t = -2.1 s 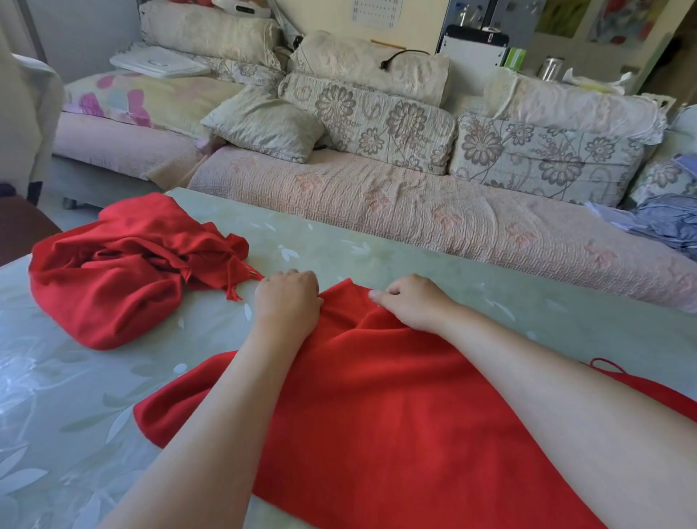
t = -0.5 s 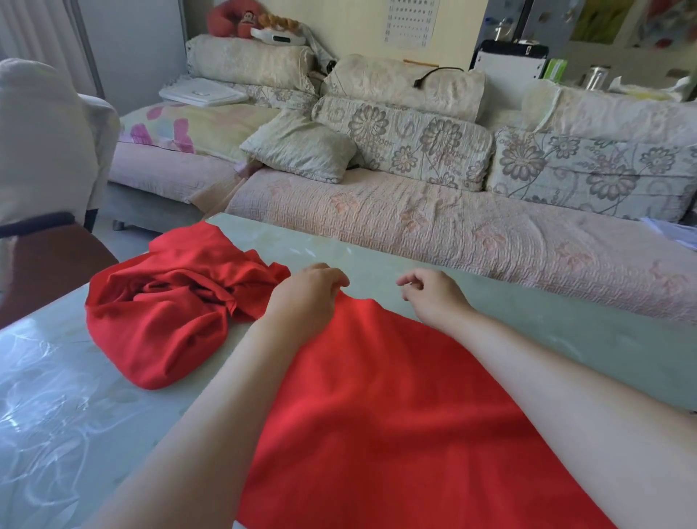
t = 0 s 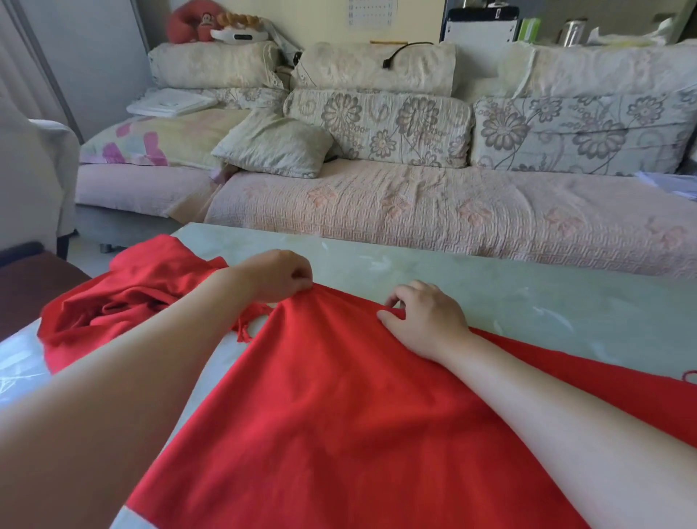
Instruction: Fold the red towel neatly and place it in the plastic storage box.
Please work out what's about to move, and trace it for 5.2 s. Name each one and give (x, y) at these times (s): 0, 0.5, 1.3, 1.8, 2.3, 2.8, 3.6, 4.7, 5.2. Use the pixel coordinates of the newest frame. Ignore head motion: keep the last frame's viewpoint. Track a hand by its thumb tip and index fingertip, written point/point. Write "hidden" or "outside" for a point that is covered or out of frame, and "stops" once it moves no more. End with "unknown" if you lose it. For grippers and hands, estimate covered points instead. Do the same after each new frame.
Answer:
long red fringed towel: (419, 436) (422, 433) (479, 491) outside outside outside (369, 474) outside outside
left hand: (307, 282)/(307, 286) (306, 277)/(305, 279) (287, 377)/(283, 333) (383, 470)/(359, 400) outside/(578, 483) (290, 418)/(305, 385) (200, 403)/(196, 406) outside outside
right hand: (376, 310)/(386, 308) (383, 309)/(392, 312) (395, 373)/(406, 330) (564, 495)/(569, 427) outside/(696, 489) (390, 384)/(371, 354) (297, 301)/(285, 306) outside outside

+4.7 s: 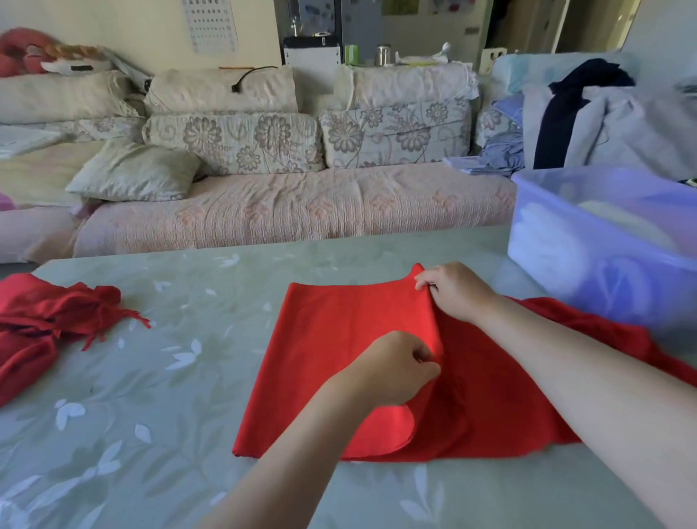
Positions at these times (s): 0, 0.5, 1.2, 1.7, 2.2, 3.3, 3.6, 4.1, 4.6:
long red fringed towel: (452, 365) (461, 376) (461, 356) (457, 362) (384, 392) (316, 420) (308, 411) (259, 396) (249, 398)
left hand: (434, 361)/(429, 368) (414, 396)/(408, 350) (341, 389)/(336, 351) (263, 382)/(262, 372) (145, 410)/(164, 396) (161, 347)/(166, 335) (153, 335)/(165, 329) (84, 340)/(94, 329) (155, 344)/(136, 325)
right hand: (437, 289)/(419, 293) (414, 324)/(410, 310) (411, 404)/(406, 359) (422, 421)/(378, 394) (305, 461)/(254, 447) (264, 345)/(259, 325) (273, 328)/(278, 319) (214, 311)/(224, 306) (194, 348)/(193, 323)

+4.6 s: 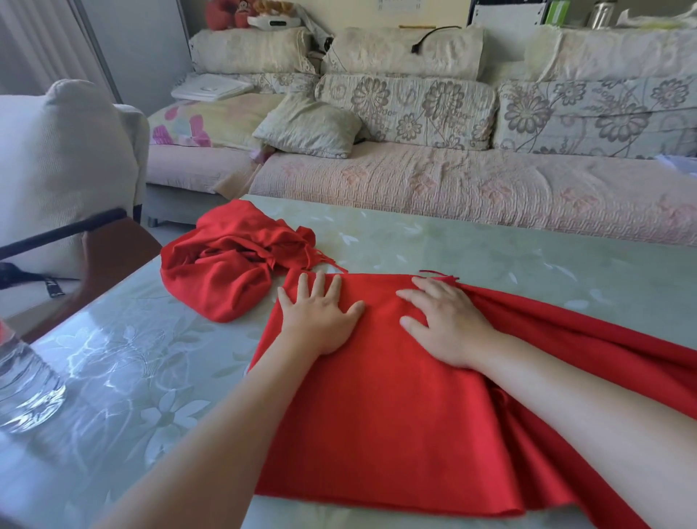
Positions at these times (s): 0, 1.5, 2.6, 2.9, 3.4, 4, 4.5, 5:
long red fringed towel: (463, 393) (570, 416) (513, 431) (509, 431) (605, 462) (574, 418) (555, 413) (616, 462)
left hand: (363, 299)/(337, 273) (237, 446)/(281, 433) outside/(668, 515) outside outside outside outside outside
right hand: (402, 315)/(398, 287) (492, 489)/(460, 460) outside outside outside outside outside outside

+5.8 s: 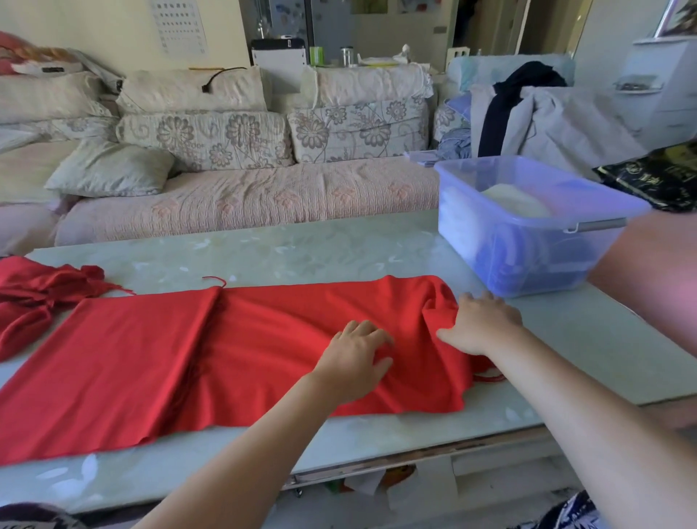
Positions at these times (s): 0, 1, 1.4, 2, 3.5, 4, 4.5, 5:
long red fringed towel: (256, 354) (330, 324) (323, 326) (226, 367) (242, 367) (245, 369) (242, 364) (208, 352)
left hand: (390, 357)/(392, 344) (460, 286)/(493, 274) (432, 273)/(439, 274) (269, 314)/(300, 302) (274, 287)/(272, 275) (259, 275)/(265, 268) (265, 290)/(266, 273) (257, 367)/(264, 357)
right hand: (440, 331)/(463, 309) (506, 317)/(503, 309) (466, 297)/(476, 297) (345, 324)/(320, 312) (336, 290)/(321, 284) (328, 289)/(311, 275) (316, 294)/(306, 281) (288, 394)/(279, 367)

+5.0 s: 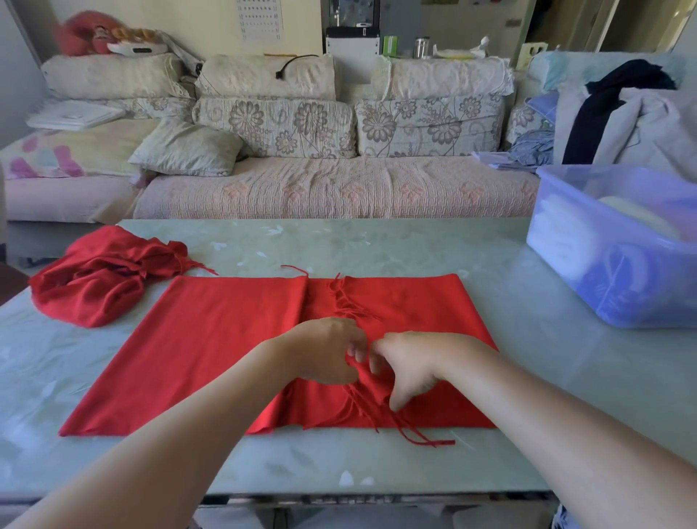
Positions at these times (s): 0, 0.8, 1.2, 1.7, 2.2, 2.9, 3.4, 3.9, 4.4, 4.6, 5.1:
long red fringed towel: (289, 344) (295, 346) (295, 346) (295, 346) (309, 350) (267, 342) (263, 351) (262, 349) (260, 351) (259, 348) (247, 344)
left hand: (355, 372)/(359, 361) (360, 378)/(360, 385) (390, 416)/(388, 387) (487, 354)/(502, 357) (488, 377)/(512, 385) (311, 381)/(323, 385) (293, 348)/(319, 346) (316, 334)/(317, 308) (327, 307)/(318, 282) (319, 308)/(313, 278) (287, 379)/(274, 377)
right hand: (387, 406)/(375, 374) (403, 391)/(407, 394) (459, 367)/(460, 366) (498, 301)/(480, 299) (460, 293)/(471, 301) (341, 276)/(341, 279) (314, 295)/(313, 283) (334, 305)/(337, 282) (343, 303)/(353, 280) (341, 306)/(344, 279) (299, 332)/(294, 316)

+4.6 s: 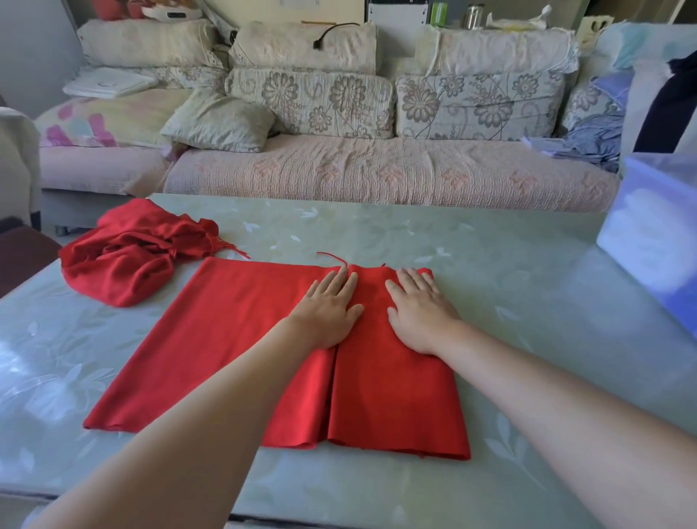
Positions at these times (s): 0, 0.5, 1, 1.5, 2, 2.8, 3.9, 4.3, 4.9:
long red fringed towel: (294, 344) (284, 343) (281, 340) (276, 338) (288, 343) (284, 338) (236, 341) (224, 340) (225, 349)
left hand: (361, 304)/(355, 270) (329, 387)/(313, 383) (324, 387)/(300, 395) (335, 347)/(321, 361) (391, 356)/(405, 360) (391, 365)/(412, 373) (239, 363)/(245, 326) (244, 430)/(260, 363) (204, 369)/(228, 362)
right hand: (386, 304)/(389, 273) (341, 331)/(334, 312) (335, 285)/(350, 279) (335, 285)/(340, 264) (419, 286)/(405, 277) (414, 260)/(404, 259) (281, 293)/(291, 267) (320, 345)/(281, 332) (286, 333)/(271, 339)

